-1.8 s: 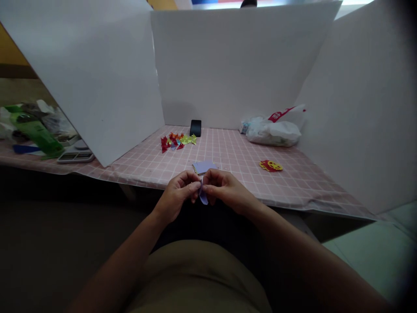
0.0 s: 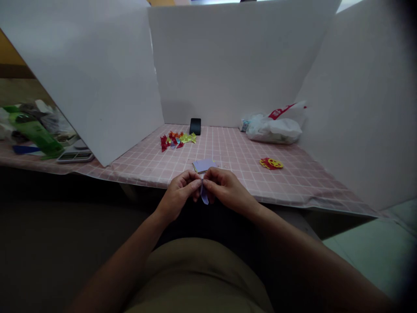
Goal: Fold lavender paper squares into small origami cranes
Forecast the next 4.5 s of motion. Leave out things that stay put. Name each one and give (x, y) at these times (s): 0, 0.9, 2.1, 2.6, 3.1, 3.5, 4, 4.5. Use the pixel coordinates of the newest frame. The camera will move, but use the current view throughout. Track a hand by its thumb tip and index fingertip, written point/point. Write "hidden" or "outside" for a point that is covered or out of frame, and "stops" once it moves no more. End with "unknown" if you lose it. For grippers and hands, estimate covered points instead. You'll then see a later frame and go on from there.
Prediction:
folded lavender paper: (204, 194) (204, 196) (203, 197) (204, 197) (203, 198) (203, 194) (198, 185) (198, 184)
left hand: (203, 180)/(200, 182) (203, 183)/(200, 185) (203, 188)/(199, 187) (204, 187)/(200, 185) (203, 190)/(200, 188) (201, 186)/(196, 185) (195, 181)/(194, 178) (194, 184)/(190, 182)

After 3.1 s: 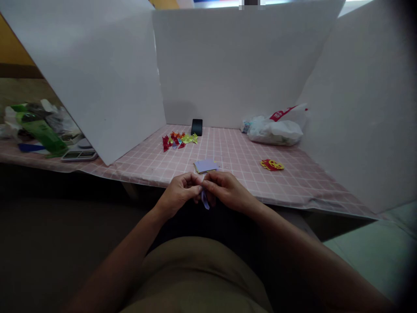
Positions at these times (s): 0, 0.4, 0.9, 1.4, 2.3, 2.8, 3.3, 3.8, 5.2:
folded lavender paper: (205, 197) (204, 194) (199, 184) (200, 183) (201, 185) (199, 189) (198, 189) (198, 188) (199, 192)
left hand: (204, 189)/(201, 187) (202, 186)/(198, 184) (196, 180)/(195, 177) (196, 184)/(192, 181) (201, 186)/(200, 181) (198, 188)/(196, 184) (196, 186)/(196, 182) (195, 184)/(194, 182) (199, 189)/(198, 188)
right hand: (201, 184)/(205, 193) (204, 180)/(207, 189) (203, 184)/(206, 185) (204, 183)/(205, 181) (201, 183)/(201, 181) (204, 190)/(203, 188) (205, 187)/(209, 187) (203, 186)/(203, 182) (203, 188)/(201, 187)

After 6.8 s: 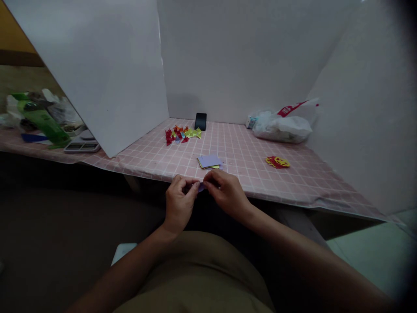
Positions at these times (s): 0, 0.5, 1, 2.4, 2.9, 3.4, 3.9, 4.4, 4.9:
folded lavender paper: (201, 186) (201, 186) (201, 188) (200, 189) (200, 190) (198, 193) (198, 192) (202, 195) (203, 192)

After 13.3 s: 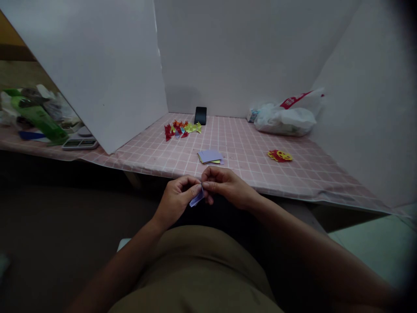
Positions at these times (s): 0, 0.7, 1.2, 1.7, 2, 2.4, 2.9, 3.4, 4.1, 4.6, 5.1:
left hand: (204, 186)/(203, 191) (202, 187)/(203, 190) (198, 183)/(199, 186) (198, 184)/(199, 189) (199, 182)/(198, 186) (197, 181)/(197, 186) (197, 180)/(197, 187) (198, 180)/(199, 188) (200, 181)/(200, 185) stops
right hand: (201, 185)/(204, 185) (202, 187)/(204, 186) (196, 188)/(202, 186) (206, 189)/(204, 191) (205, 186)/(201, 189) (203, 188)/(198, 191) (204, 189)/(198, 195) (202, 181)/(201, 186) (201, 182)/(204, 189) stops

